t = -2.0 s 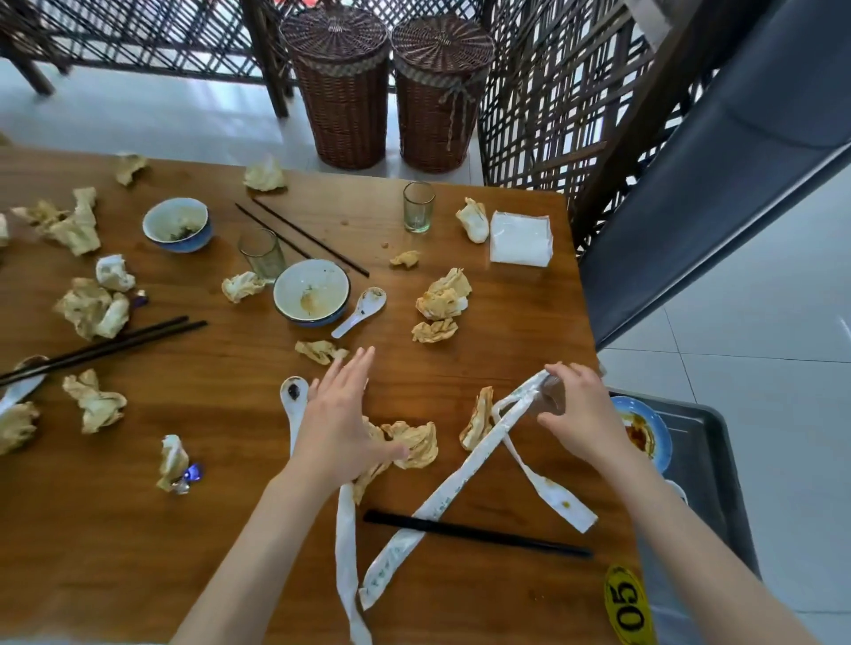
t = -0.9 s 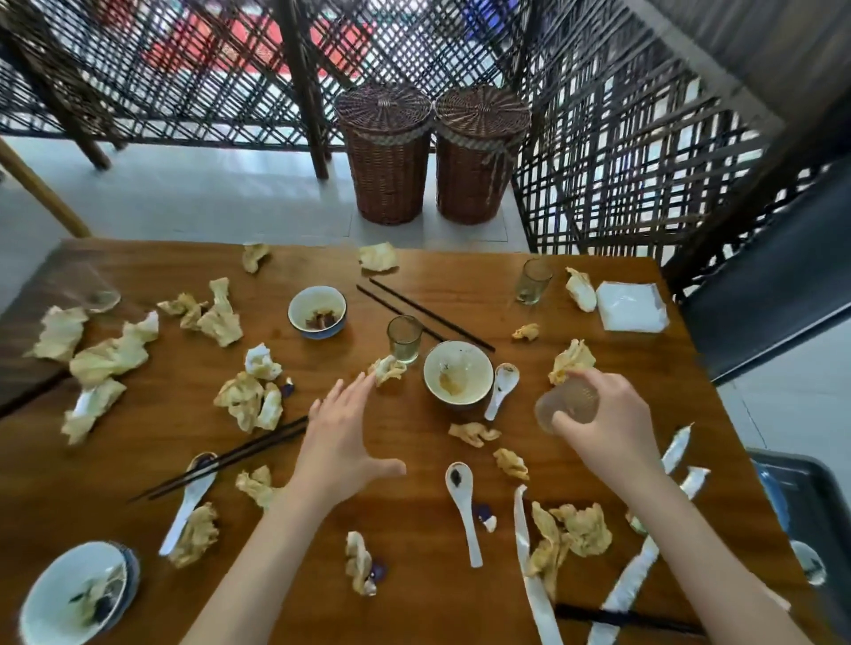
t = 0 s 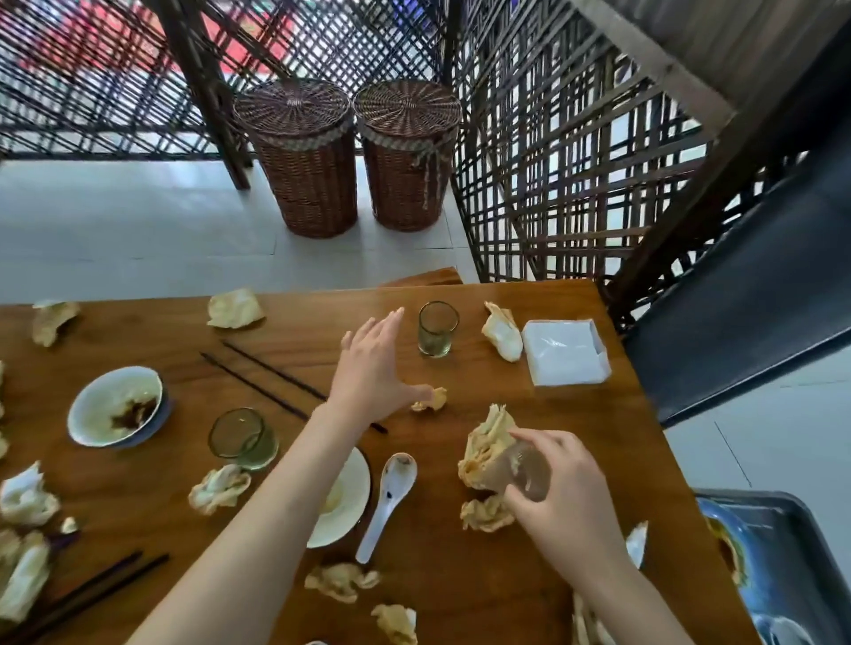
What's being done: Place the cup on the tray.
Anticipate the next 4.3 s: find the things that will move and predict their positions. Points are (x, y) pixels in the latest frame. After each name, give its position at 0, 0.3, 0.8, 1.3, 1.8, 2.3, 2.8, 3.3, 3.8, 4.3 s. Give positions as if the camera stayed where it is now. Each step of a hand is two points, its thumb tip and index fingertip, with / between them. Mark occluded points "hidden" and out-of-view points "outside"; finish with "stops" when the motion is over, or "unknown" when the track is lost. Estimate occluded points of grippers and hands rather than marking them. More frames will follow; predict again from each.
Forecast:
clear glass cup: (519, 469) (527, 469) (527, 467) (542, 494) (680, 619) outside outside outside outside outside
green glass cup: (436, 328) (436, 327) (435, 328) (432, 384) (526, 528) outside outside outside outside outside
left hand: (437, 385)/(400, 302) (455, 351)/(419, 291) (450, 337)/(424, 300) (453, 401)/(420, 352) (567, 567)/(522, 486) outside/(763, 600) outside outside outside outside
right hand: (499, 480)/(504, 421) (502, 480)/(510, 422) (504, 479)/(507, 424) (520, 503)/(523, 443) (640, 617)/(651, 537) outside outside outside outside outside

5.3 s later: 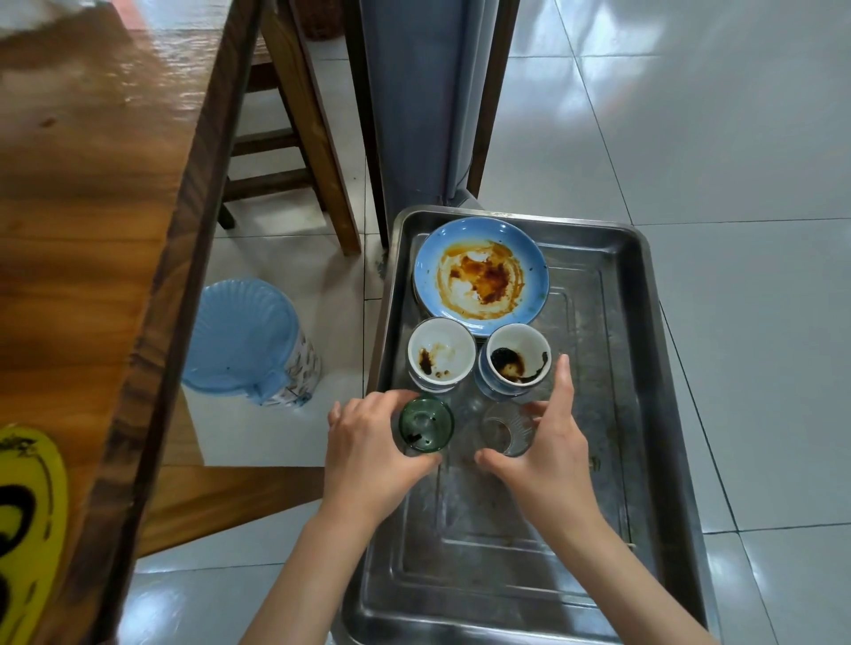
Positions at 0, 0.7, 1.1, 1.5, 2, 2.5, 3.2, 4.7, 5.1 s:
clear glass cup: (507, 427) (505, 446) (505, 446) hidden hidden hidden hidden hidden hidden
left hand: (446, 448)/(418, 395) (474, 503)/(401, 351) unknown
right hand: (468, 454)/(559, 351) (500, 492)/(605, 310) unknown

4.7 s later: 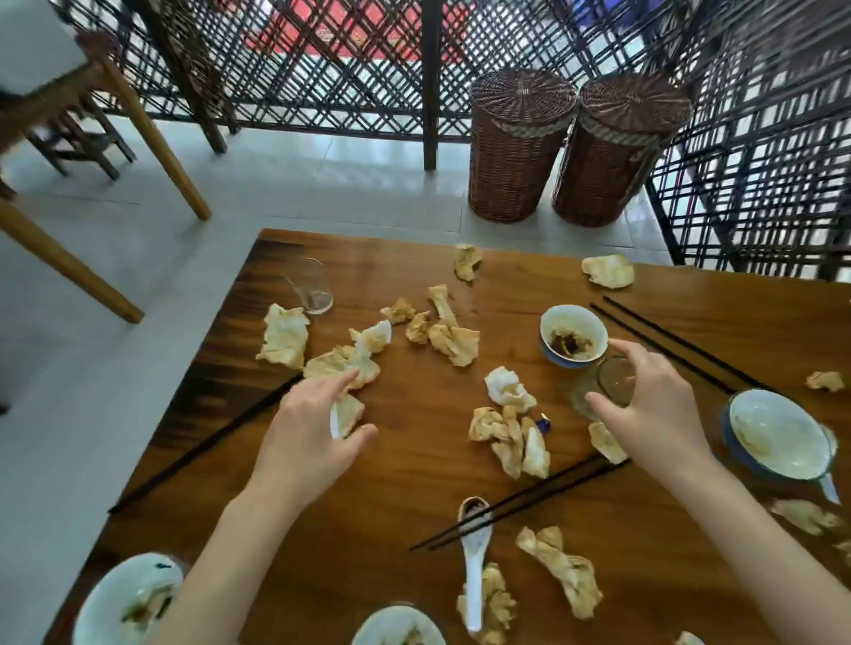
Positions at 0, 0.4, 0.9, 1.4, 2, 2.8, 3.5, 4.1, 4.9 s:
green glass cup: (605, 386) (510, 381) (442, 382) (453, 397) (556, 428) outside outside outside outside
clear glass cup: (310, 286) (310, 286) (307, 283) (308, 284) (374, 344) (699, 508) outside outside outside
left hand: (380, 423)/(357, 359) (307, 354)/(293, 295) (322, 299)/(284, 245) (330, 297)/(307, 271) (400, 381)/(381, 334) (719, 545)/(672, 461) outside outside outside
right hand: (585, 394)/(605, 340) (488, 385)/(517, 331) (421, 388)/(445, 334) (431, 403)/(460, 346) (526, 439)/(568, 373) (830, 572)/outside outside outside outside

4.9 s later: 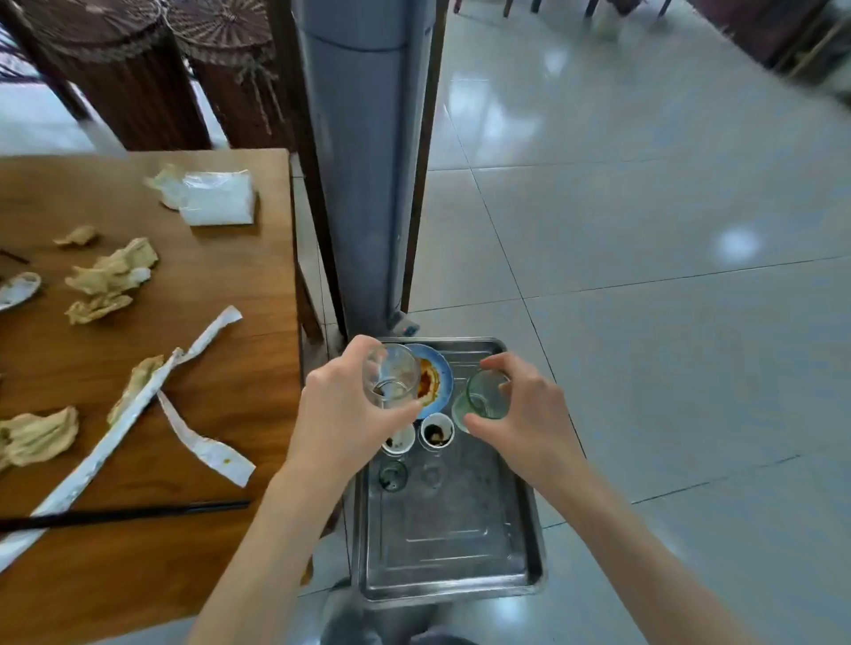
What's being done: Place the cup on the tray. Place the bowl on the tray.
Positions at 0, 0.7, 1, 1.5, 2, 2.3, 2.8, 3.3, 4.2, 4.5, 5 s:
green glass cup: (483, 400) (510, 415) (498, 461) (454, 512) (439, 509) (439, 509) (440, 519) (440, 519) hidden hidden hidden
clear glass cup: (391, 376) (448, 412) (426, 463) (388, 536) (393, 526) (395, 524) (401, 543) (401, 543) hidden hidden hidden
left hand: (429, 404)/(395, 356) (446, 434)/(422, 404) (427, 481)/(409, 449) (402, 543)/(383, 512) (408, 528)/(377, 486) (410, 526)/(379, 484) (412, 543)/(372, 481) (436, 606)/(368, 495) outside outside outside
right hand: (460, 415)/(474, 368) (498, 426)/(500, 396) (486, 474)/(489, 442) (439, 526)/(458, 477) (424, 519)/(456, 465) (422, 521)/(459, 463) (435, 541)/(469, 467) (463, 585)/(495, 456) outside outside outside

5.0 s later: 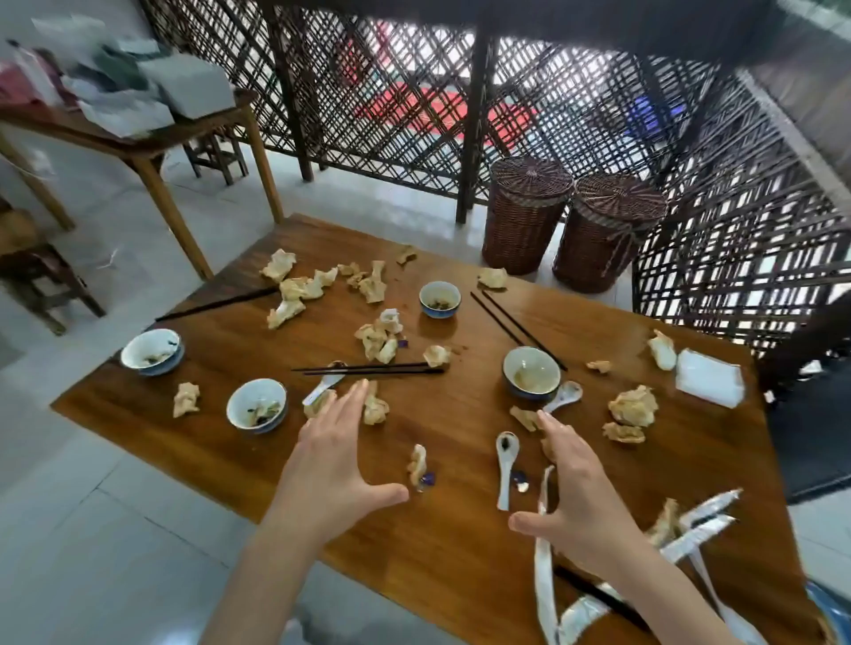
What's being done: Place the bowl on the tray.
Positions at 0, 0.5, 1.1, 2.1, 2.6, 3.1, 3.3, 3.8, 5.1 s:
blue and white bowl with dark sauce streaks: (152, 351) (152, 351) (152, 351) (153, 350) (174, 347) (243, 382) (252, 393) (250, 397) (376, 301)
blue and white bowl with food scraps: (257, 406) (257, 406) (257, 406) (257, 406) (257, 406) (257, 406) (257, 406) hidden (366, 323)
left hand: (420, 485)/(367, 369) (220, 417)/(211, 323) (110, 359)/(119, 284) (134, 370)/(160, 326) (155, 366)/(186, 320) (224, 403)/(250, 350) (236, 415)/(256, 361) (235, 417)/(251, 361) (355, 322)/(375, 281)
right hand: (498, 512)/(539, 402) (296, 451)/(361, 367) (157, 377)/(212, 307) (141, 370)/(183, 323) (159, 369)/(202, 321) (230, 410)/(270, 352) (243, 421)/(282, 362) (242, 426)/(277, 370) (366, 329)/(391, 294)

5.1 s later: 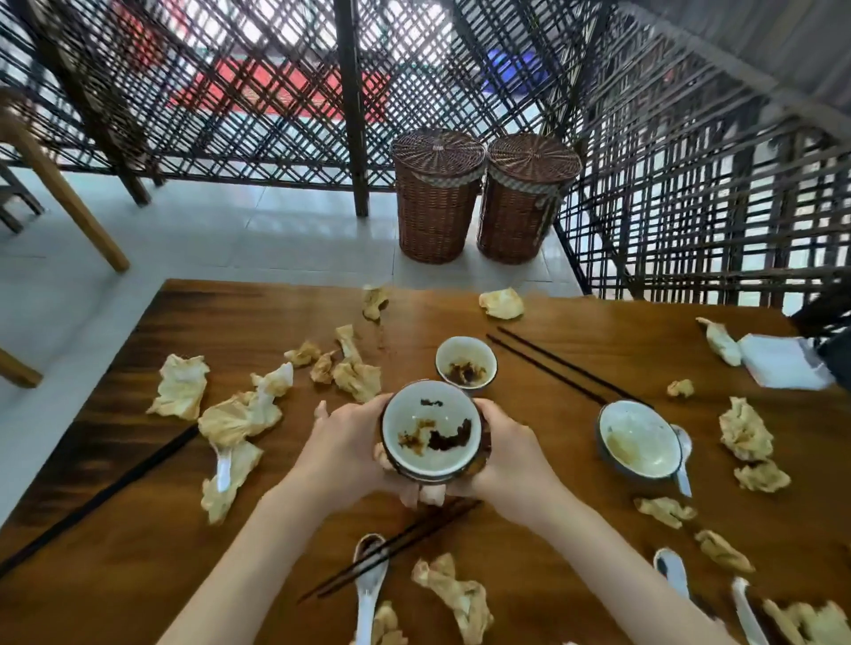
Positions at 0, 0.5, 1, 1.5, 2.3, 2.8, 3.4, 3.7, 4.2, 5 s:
blue and white bowl with dark sauce streaks: (431, 428) (477, 331) (472, 340) (476, 345) (667, 389) (669, 411) (651, 420) (652, 420) (663, 417) outside
blue and white bowl with food scraps: (432, 475) (475, 367) (470, 375) (472, 381) (657, 431) (661, 453) (645, 462) (646, 462) (654, 459) outside
blue and white bowl with brown leftovers: (465, 362) (465, 362) (470, 381) (471, 387) (655, 439) (661, 461) (644, 469) (646, 468) (653, 467) outside
blue and white bowl with yellowish residue: (638, 440) (638, 440) (638, 440) (638, 440) (638, 440) (638, 456) (639, 475) (640, 476) (648, 475) outside
left hand: (417, 485)/(407, 388) (465, 372)/(451, 313) (459, 389)/(453, 327) (464, 399)/(466, 334) (648, 448)/(636, 375) (655, 470)/(629, 400) (639, 478)/(616, 403) (639, 485)/(621, 398) (643, 487)/(633, 405) outside
right hand: (437, 486)/(447, 404) (482, 375)/(484, 325) (479, 386)/(481, 331) (476, 396)/(482, 339) (664, 449)/(654, 388) (671, 469)/(659, 409) (656, 476)/(644, 413) (661, 483)/(641, 405) (673, 486)/(652, 406) outside

